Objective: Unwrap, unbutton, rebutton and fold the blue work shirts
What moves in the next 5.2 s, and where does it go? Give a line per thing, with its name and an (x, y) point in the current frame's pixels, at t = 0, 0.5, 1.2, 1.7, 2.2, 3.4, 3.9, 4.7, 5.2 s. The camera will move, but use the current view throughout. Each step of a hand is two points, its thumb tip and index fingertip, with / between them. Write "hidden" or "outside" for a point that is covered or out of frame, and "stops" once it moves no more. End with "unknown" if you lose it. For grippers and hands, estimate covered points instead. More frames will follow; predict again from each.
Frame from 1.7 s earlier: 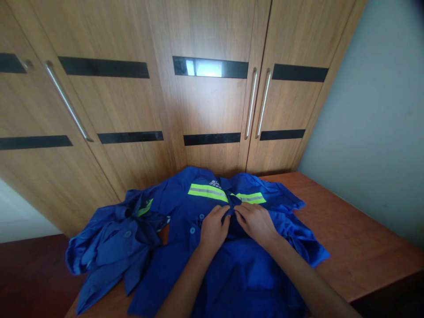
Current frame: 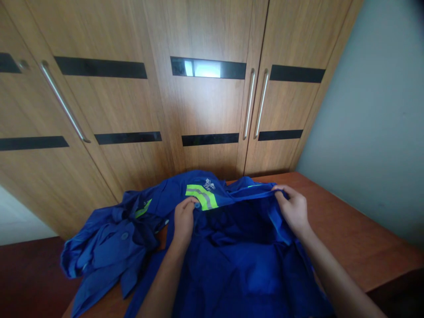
blue work shirt with reflective stripe: (233, 246) (228, 246) (228, 247) (228, 246) (232, 245) (227, 245) (213, 216) (135, 225) (144, 227)
left hand: (195, 204)/(200, 207) (209, 212)/(217, 208) (223, 214)/(226, 207) (219, 213)/(227, 207) (175, 200)/(173, 196) (234, 267)/(220, 215) (211, 203)/(197, 187) (131, 218)/(125, 211) (146, 218)/(143, 196)
right hand: (277, 191)/(271, 190) (240, 217)/(236, 214) (230, 209)/(226, 209) (231, 205)/(227, 203) (294, 169)/(294, 167) (244, 223)/(238, 217) (252, 222)/(246, 206) (248, 234)/(244, 226) (249, 236)/(243, 231)

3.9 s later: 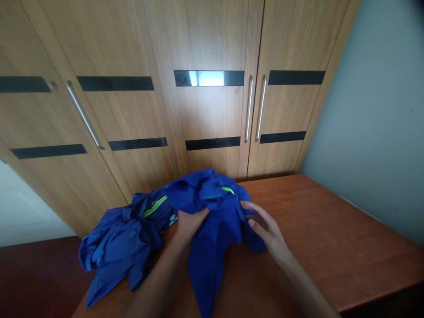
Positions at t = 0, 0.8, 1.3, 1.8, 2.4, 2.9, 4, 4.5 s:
blue work shirt with reflective stripe: (213, 216) (144, 225) (151, 226) (150, 228) (151, 223) stops
left hand: (212, 205)/(199, 189) (140, 218)/(134, 211) (153, 217)/(151, 198) (176, 212)/(176, 198) (196, 208)/(198, 198) (225, 216)/(229, 218) (227, 220)/(230, 222) (227, 220)/(230, 222)
right hand: (250, 222)/(245, 207) (249, 236)/(246, 228) (250, 238)/(245, 232) (251, 239)/(244, 234) (238, 226)/(234, 228) (222, 213)/(219, 220) (225, 219)/(220, 224) (225, 219)/(221, 224)

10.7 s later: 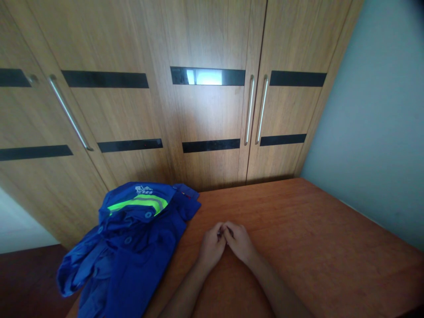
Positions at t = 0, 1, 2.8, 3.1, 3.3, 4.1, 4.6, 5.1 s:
blue work shirt with reflective stripe: (142, 237) (142, 237) hidden (212, 223) (226, 257) (231, 257) (233, 260) (237, 262)
right hand: (225, 228)/(221, 235) (228, 225)/(225, 230) (246, 211)/(242, 206) (268, 208)/(258, 203) (264, 221)/(261, 206) (256, 205)/(253, 218) (263, 227)/(251, 212) (304, 231)/(297, 224)

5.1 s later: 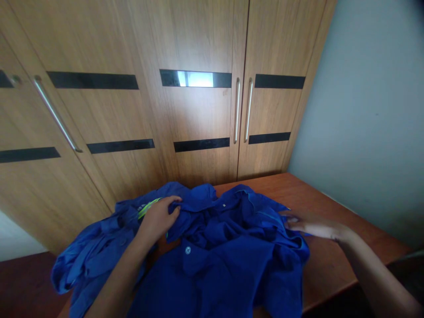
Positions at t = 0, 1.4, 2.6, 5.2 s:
blue work shirt with reflective stripe: (225, 249) (220, 212) (218, 228) (217, 250)
left hand: (178, 205)/(182, 198) (201, 120)/(201, 118) (164, 305)/(168, 282) unknown
right hand: (284, 217)/(279, 213) (254, 123)/(254, 122) (311, 206)/(307, 208) (259, 252)/(247, 246)

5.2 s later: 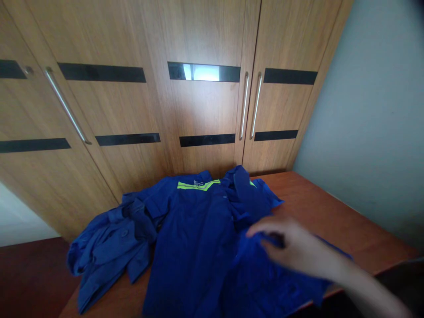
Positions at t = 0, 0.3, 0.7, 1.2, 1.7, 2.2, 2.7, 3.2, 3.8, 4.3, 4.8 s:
blue work shirt with reflective stripe: (222, 243) (223, 240) (226, 236) (227, 225) (226, 231) (224, 239) (225, 240) (224, 238) stops
right hand: (263, 246)/(251, 240) (244, 310)/(229, 295) (236, 182)/(236, 187) (244, 157)/(242, 154) (223, 191)/(216, 183) (250, 232)/(246, 219) (257, 225)/(253, 213) (254, 222)/(250, 212) (242, 223)/(238, 214) (239, 220)/(236, 211) outside/(233, 280)

